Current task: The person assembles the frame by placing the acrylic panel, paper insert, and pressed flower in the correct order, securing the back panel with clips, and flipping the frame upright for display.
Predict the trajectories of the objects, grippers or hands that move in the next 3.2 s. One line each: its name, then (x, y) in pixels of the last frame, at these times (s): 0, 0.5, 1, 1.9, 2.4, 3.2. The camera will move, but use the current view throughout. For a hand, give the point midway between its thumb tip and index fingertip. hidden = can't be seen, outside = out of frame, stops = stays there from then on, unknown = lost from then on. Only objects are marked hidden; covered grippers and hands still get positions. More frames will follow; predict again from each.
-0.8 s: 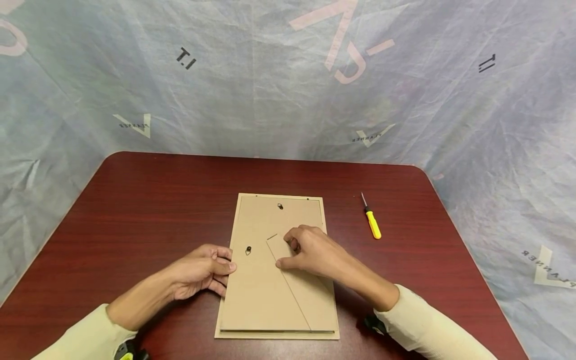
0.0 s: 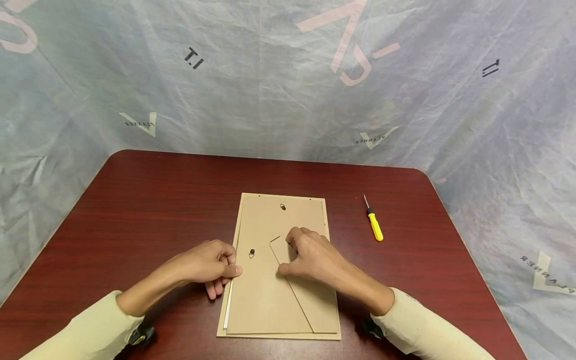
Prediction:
right hand: (285, 259) (285, 259) (284, 257) (330, 271) (328, 270) unknown

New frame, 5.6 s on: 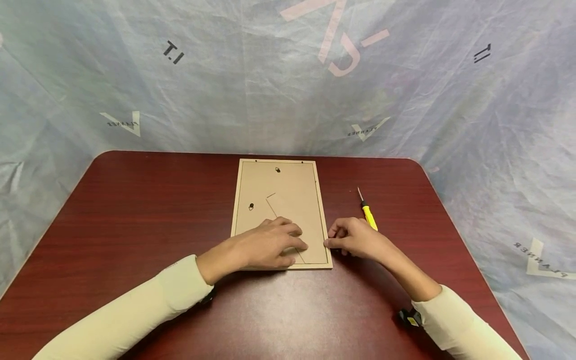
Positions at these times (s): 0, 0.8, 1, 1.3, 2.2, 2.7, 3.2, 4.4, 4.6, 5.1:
yellow-handled screwdriver: (367, 211) (366, 212) (367, 211) (365, 213) (332, 269) (327, 268) (325, 267) (324, 258) (324, 255) (324, 248)
right hand: (329, 243) (364, 210) (367, 206) (362, 209) (321, 266) (313, 267) (313, 264) (314, 264) (315, 264) (317, 256)

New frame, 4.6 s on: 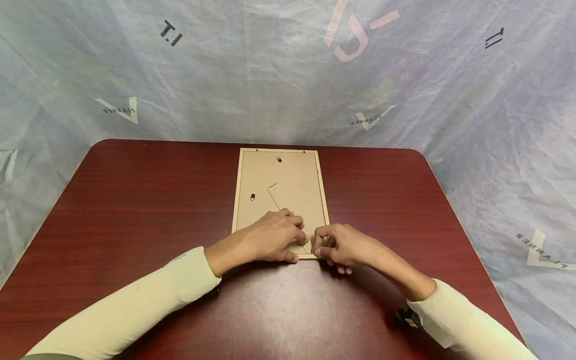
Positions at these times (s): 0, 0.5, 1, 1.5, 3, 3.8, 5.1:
yellow-handled screwdriver: (331, 248) (332, 241) (330, 244) (329, 243) (283, 260) (271, 255) (269, 244)
left hand: (303, 255) (303, 255) (303, 255) (303, 255) (248, 233) (248, 237) (247, 239)
right hand: (319, 255) (320, 247) (319, 254) (320, 255) (269, 261) (256, 257) (261, 253)

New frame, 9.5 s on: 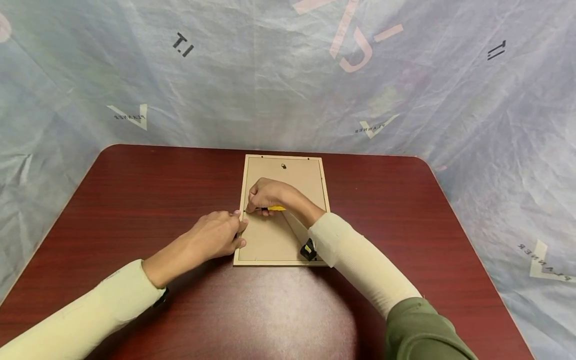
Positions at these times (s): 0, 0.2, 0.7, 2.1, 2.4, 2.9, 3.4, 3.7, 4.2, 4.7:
yellow-handled screwdriver: (267, 209) (267, 210) (268, 212) (356, 202) (352, 200) (349, 199) (345, 200) (345, 199) (354, 193) (352, 189)
left hand: (244, 239) (244, 239) (247, 240) (316, 207) (325, 208) (320, 213) (319, 214) stops
right hand: (252, 209) (252, 211) (253, 210) (331, 195) (334, 189) (331, 194) (329, 197) (329, 198) stops

